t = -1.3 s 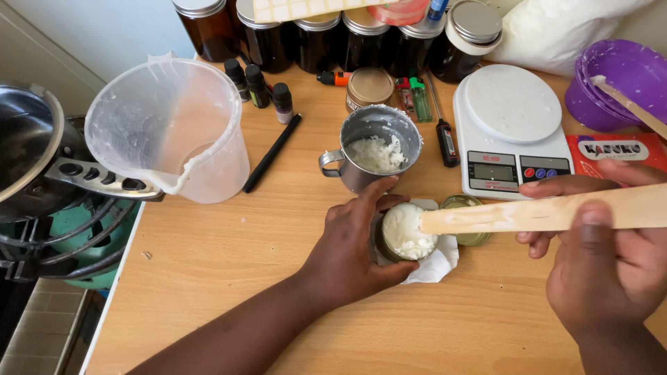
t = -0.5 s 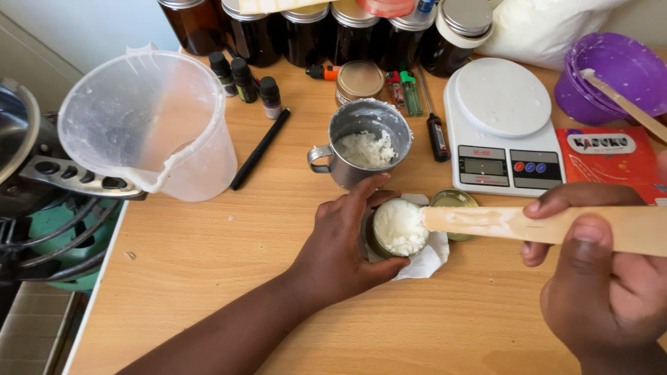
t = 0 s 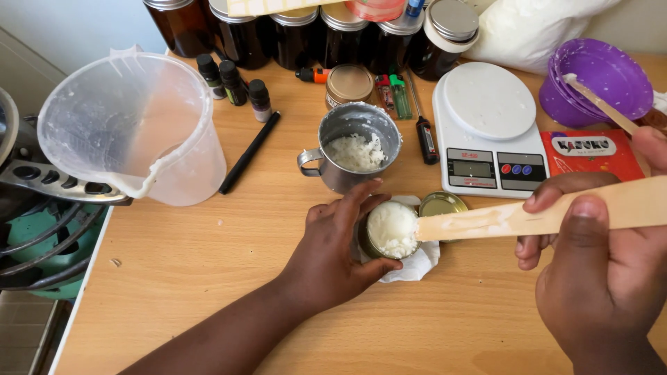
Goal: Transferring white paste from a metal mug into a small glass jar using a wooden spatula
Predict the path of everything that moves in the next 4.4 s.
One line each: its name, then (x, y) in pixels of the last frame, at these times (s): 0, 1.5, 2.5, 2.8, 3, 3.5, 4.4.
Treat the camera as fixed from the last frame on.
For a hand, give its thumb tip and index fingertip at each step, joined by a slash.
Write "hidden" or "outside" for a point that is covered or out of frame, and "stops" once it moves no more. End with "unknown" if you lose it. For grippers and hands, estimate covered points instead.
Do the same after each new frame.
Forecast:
wooden spatula: (547, 215) (539, 205) (496, 202) (523, 196) (532, 200) (519, 186) (537, 189)
right hand: (592, 196)/(632, 142) (587, 190)/(613, 135) (526, 185)/(532, 163) (573, 179)/(561, 150) (572, 201)/(544, 180) (560, 176)/(549, 166) (584, 178)/(568, 168)

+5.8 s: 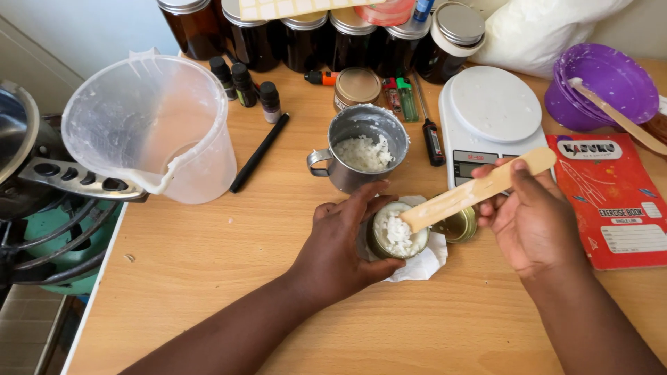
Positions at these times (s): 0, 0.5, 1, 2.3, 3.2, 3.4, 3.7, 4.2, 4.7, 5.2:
wooden spatula: (479, 189) (501, 160) (472, 153) (537, 194) (541, 206) (536, 225) (530, 238) (498, 270) (543, 230) (544, 206)
left hand: (402, 271)/(387, 188) (400, 270)/(387, 189) (402, 270)/(387, 188) (389, 266)/(397, 197) (400, 273)/(390, 192) (401, 267)/(394, 195) (399, 267)/(391, 194) (399, 268)/(393, 195) (399, 273)/(392, 196) (401, 276)/(393, 196)
right hand: (515, 161)/(504, 167) (553, 154)/(544, 147) (549, 156)/(518, 162) (654, 176)/(600, 139) (616, 208)/(596, 179) (610, 245)/(589, 215) (566, 255)/(556, 230) (513, 304)/(503, 275) (600, 239)/(581, 212) (613, 180)/(589, 184)

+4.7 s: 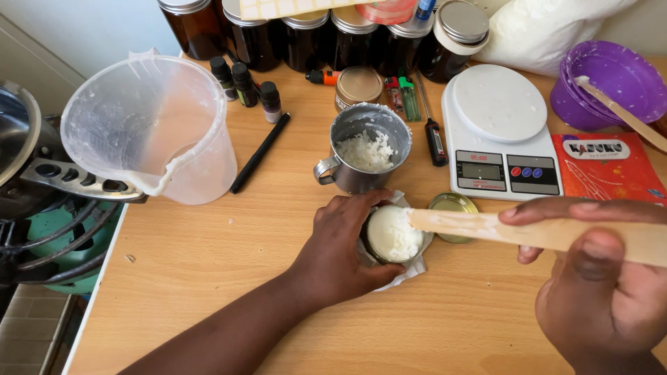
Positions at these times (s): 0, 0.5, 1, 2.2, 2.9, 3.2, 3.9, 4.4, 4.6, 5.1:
wooden spatula: (547, 232) (549, 207) (547, 202) (546, 195) (526, 194) (506, 191) (548, 222) (554, 203) (545, 199) (511, 191)
right hand: (606, 242)/(587, 214) (621, 181)/(595, 185) (601, 171)/(583, 178) (609, 167)/(590, 167) (570, 171)/(565, 170) (551, 166)/(541, 165) (615, 209)/(597, 205) (599, 178)/(584, 185) (588, 170)/(581, 175) (548, 161)/(545, 165)

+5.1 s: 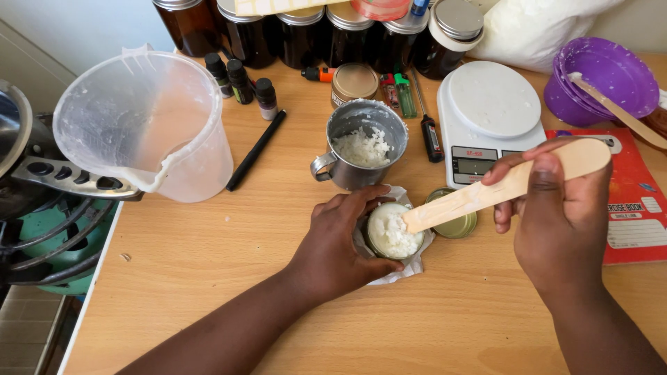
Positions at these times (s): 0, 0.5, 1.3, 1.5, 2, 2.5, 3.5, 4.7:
wooden spatula: (507, 186) (482, 191) (507, 157) (492, 140) (477, 148) (482, 147) (525, 226) (508, 271)
right hand: (543, 156)/(540, 160) (520, 153)/(510, 162) (579, 149)/(562, 145) (563, 152)/(547, 137) (554, 153)/(530, 156) (551, 149)/(531, 148) (578, 246)/(550, 228) (500, 279)/(498, 263)

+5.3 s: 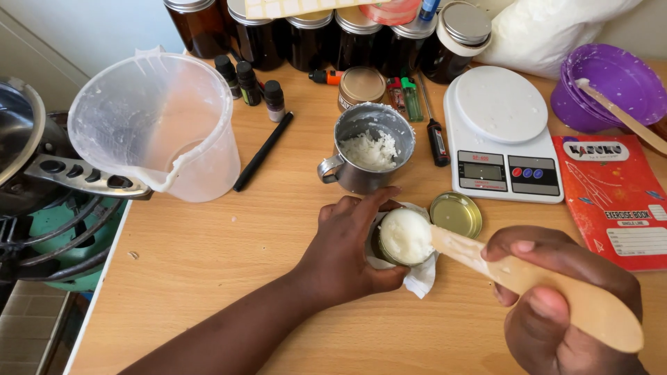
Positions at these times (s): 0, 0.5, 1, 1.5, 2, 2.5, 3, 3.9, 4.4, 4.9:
wooden spatula: (532, 283) (534, 251) (547, 220) (528, 201) (504, 196) (489, 197) (514, 152) (513, 156) (552, 189) (558, 208)
white paper tissue: (421, 273) (427, 267) (429, 266) (429, 266) (429, 266) (429, 266) (429, 266) (425, 259) (424, 263) (417, 270)
right hand: (542, 292)/(533, 253) (547, 270)/(534, 213) (583, 204)/(560, 203) (559, 176)/(550, 181) (541, 168)/(524, 173) (532, 165)/(515, 172) (583, 158)/(571, 147) (580, 160)/(558, 144) (608, 165)/(610, 143) (589, 201)/(614, 174)

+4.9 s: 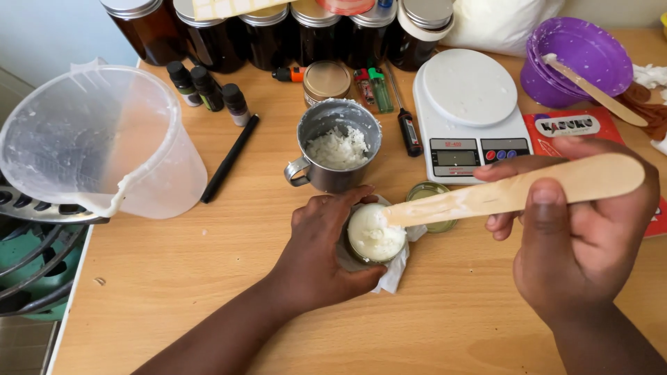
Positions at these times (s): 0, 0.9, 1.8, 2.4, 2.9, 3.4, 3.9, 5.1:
wooden spatula: (515, 194) (498, 185) (486, 172) (484, 184) (443, 185) (512, 206) (479, 180) (480, 182)
right hand: (544, 185)/(567, 154) (520, 165)/(546, 158) (521, 145)/(528, 140) (510, 161)/(527, 156) (473, 157)/(472, 155) (529, 192)/(560, 184) (504, 156)/(516, 153) (504, 158)/(518, 155)

